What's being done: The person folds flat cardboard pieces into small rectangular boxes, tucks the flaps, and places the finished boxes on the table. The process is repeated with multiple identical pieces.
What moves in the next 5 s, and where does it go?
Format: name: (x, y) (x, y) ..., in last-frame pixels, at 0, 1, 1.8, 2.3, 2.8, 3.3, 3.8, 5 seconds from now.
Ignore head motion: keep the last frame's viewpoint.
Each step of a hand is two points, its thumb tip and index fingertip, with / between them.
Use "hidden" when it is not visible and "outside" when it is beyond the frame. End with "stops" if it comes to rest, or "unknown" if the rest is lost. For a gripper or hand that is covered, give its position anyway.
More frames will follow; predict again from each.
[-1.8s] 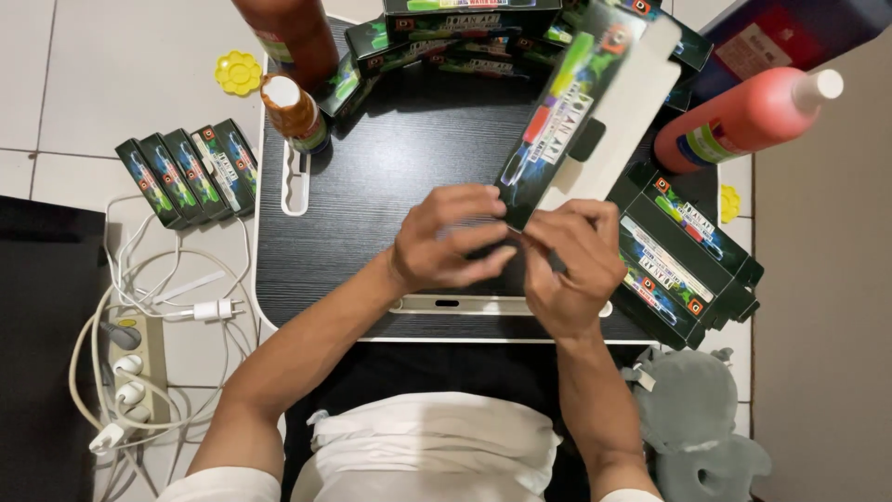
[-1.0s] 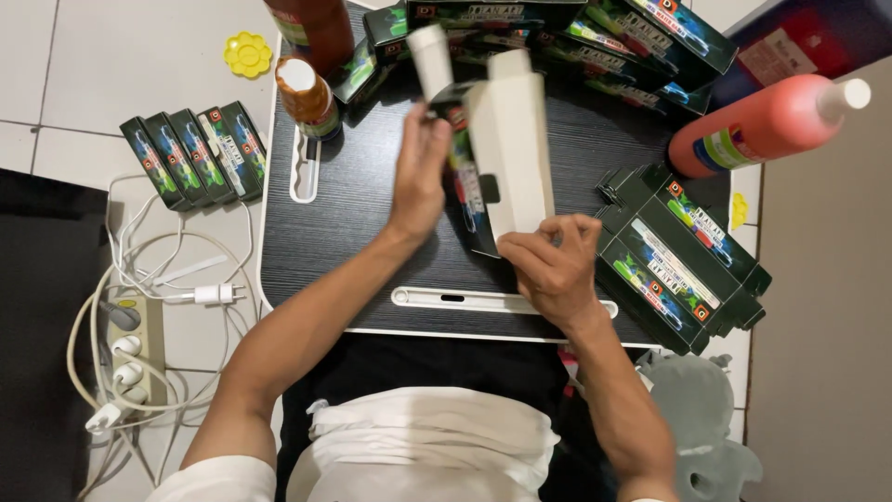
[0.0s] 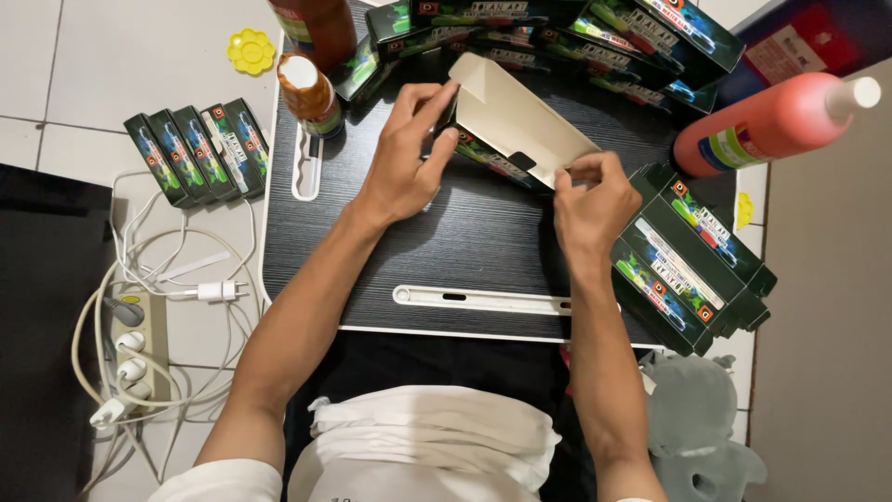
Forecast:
dark green printed cardboard box: (513, 132) (496, 146) (506, 156) (504, 155) (504, 156) (503, 154) stops
left hand: (453, 130)/(453, 82) (431, 136)/(418, 113) (450, 166)/(428, 139) (430, 143)/(432, 122) (429, 147)/(438, 120) (460, 188)/(438, 131) (463, 163)/(432, 134) (426, 126)/(422, 141)
right hand: (563, 169)/(573, 170) (566, 158)/(599, 153) (563, 159)/(571, 160) (573, 165)/(582, 152) (577, 167)/(590, 141) (545, 170)/(569, 180) (529, 176)/(562, 170) (585, 153)/(564, 184)

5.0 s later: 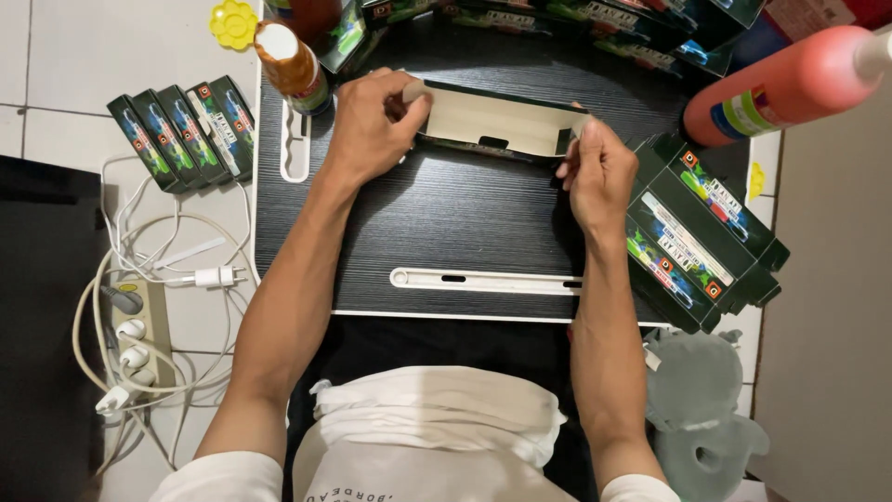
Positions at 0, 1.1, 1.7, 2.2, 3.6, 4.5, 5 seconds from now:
dark green printed cardboard box: (496, 123) (498, 132) (500, 134) (497, 136) (499, 140) (492, 148) (161, 123)
left hand: (420, 97)/(416, 114) (442, 110)/(439, 93) (450, 117)/(448, 95) (450, 136)/(447, 105) (441, 135)/(443, 107) (464, 175)/(460, 131) (167, 128)/(1, 57)
right hand: (590, 123)/(568, 157) (579, 123)/(565, 113) (556, 144)/(567, 126) (549, 148)/(557, 126) (550, 160)/(567, 126) (518, 168)/(557, 105) (520, 159)/(545, 118)

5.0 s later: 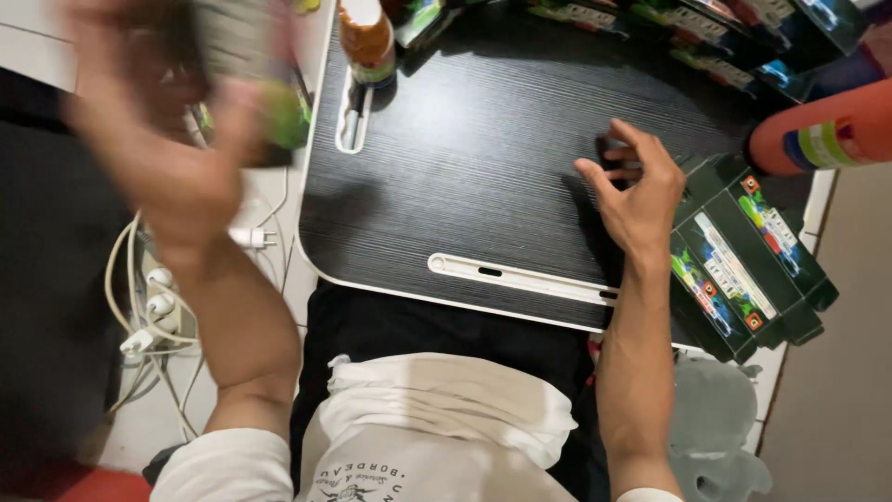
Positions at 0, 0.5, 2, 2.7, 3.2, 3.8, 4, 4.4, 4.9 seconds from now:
dark green printed cardboard box: (248, 72) (285, 43) (304, 51) (316, 36) stops
dark green printed cardboard box blank: (734, 265) (734, 265) (734, 265) (734, 265) (734, 265) (738, 256) (740, 257) (752, 253) (844, 260)
left hand: (251, 79)/outside (304, 67)/(276, 48) (306, 67)/(286, 57) (452, 252)/(477, 174) (555, 173)/(550, 172) (545, 174)/(541, 174) stops
right hand: (577, 160)/(612, 121) (574, 157)/(593, 135) (565, 157)/(583, 140) (568, 161)/(588, 139) (645, 252)/(705, 201) (684, 264)/(682, 252) (686, 260)/(686, 255) (690, 259)/(705, 265) outside

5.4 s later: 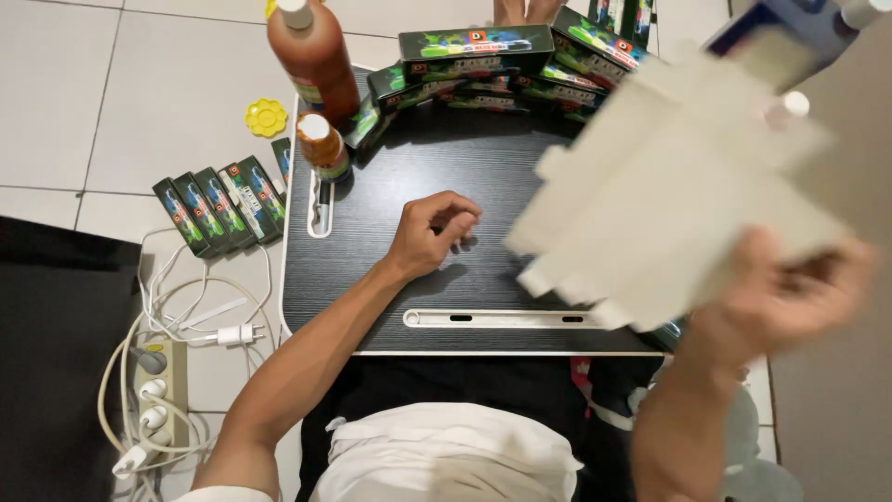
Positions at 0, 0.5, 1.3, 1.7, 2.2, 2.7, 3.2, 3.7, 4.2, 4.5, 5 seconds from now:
dark green printed cardboard box blank: (676, 188) (489, 222) (458, 206) (454, 203) stops
left hand: (471, 213)/(476, 218) (441, 195)/(446, 181) (497, 255)/(488, 243) (494, 250)/(489, 241) (491, 245)/(485, 234) (490, 243)/(487, 234) (491, 241)/(487, 234) (494, 244)/(481, 245) (504, 226)/(481, 227) (503, 236)/(472, 207) (478, 279)/(454, 241)
right hand: (759, 227)/(791, 234) (555, 215)/(556, 211) (518, 201)/(534, 178) (505, 208)/(528, 182) (490, 205)/(515, 172) (508, 195)/(515, 178) (504, 196)/(516, 178) (498, 201)/(529, 177) (505, 188)/(531, 179) stops

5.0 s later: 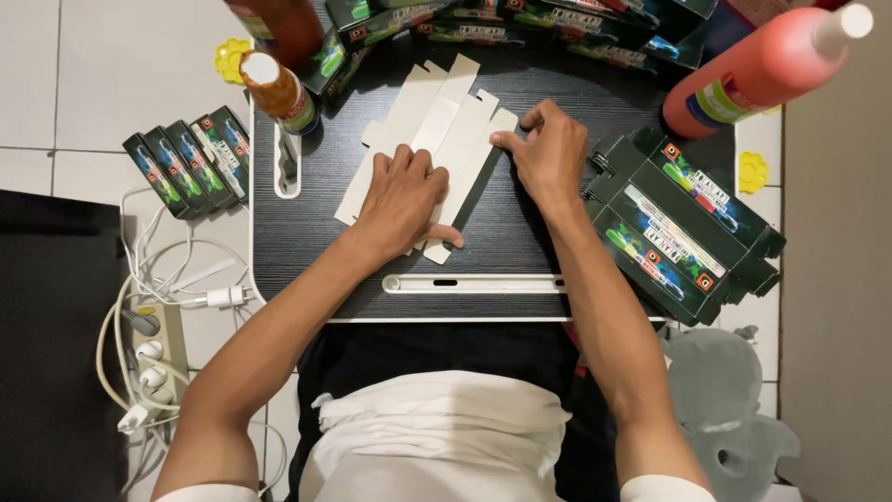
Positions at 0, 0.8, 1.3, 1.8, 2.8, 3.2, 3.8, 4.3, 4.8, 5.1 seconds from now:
dark green printed cardboard box blank: (426, 156) (425, 156) (426, 158) (428, 158) (448, 171) stops
left hand: (460, 242)/(434, 200) (485, 196)/(449, 156) (468, 233)/(447, 176) (490, 203)/(470, 195) (477, 174)/(460, 165) (483, 192)/(461, 163) (463, 256)/(462, 159) (462, 258)/(464, 161) (462, 258)/(461, 163) (488, 171)/(459, 159)
right hand: (493, 139)/(525, 129) (487, 149)/(523, 131) (507, 121)/(531, 128) (509, 120)/(526, 129) (476, 148)/(503, 126) (480, 148)/(512, 126) (486, 120)/(518, 127) (470, 169)/(512, 124) (487, 123)/(524, 125) (486, 125)/(522, 122)

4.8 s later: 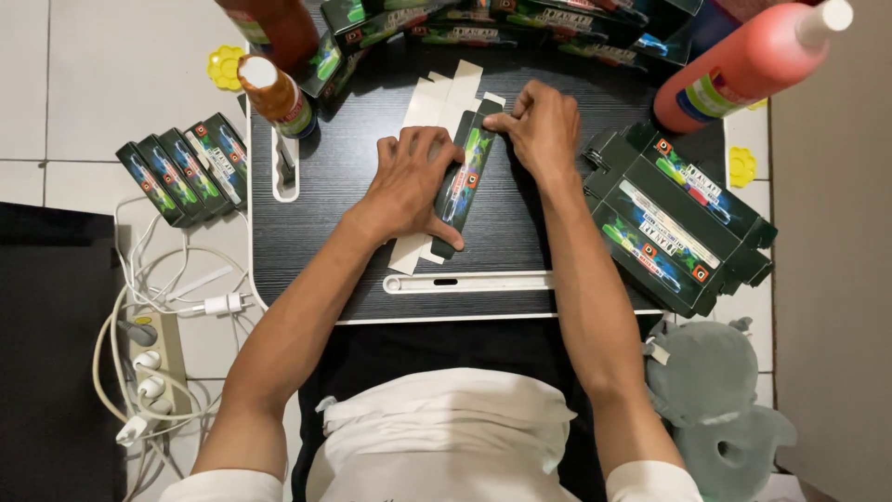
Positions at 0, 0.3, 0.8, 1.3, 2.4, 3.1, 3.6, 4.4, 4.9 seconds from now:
left hand: (462, 253)/(458, 159) (486, 166)/(456, 155) (471, 227)/(458, 155) (486, 200)/(455, 130) (437, 158)/(419, 118) (475, 147)/(433, 125) (475, 183)/(429, 123) (456, 238)/(428, 147) (456, 236)/(429, 146)
right hand: (483, 119)/(519, 120) (481, 121)/(517, 117) (482, 120)/(518, 119) (482, 119)/(515, 121) (458, 143)/(480, 114) (474, 125)/(499, 116) (471, 124)/(501, 116) (450, 174)/(499, 113) (473, 119)/(507, 111)

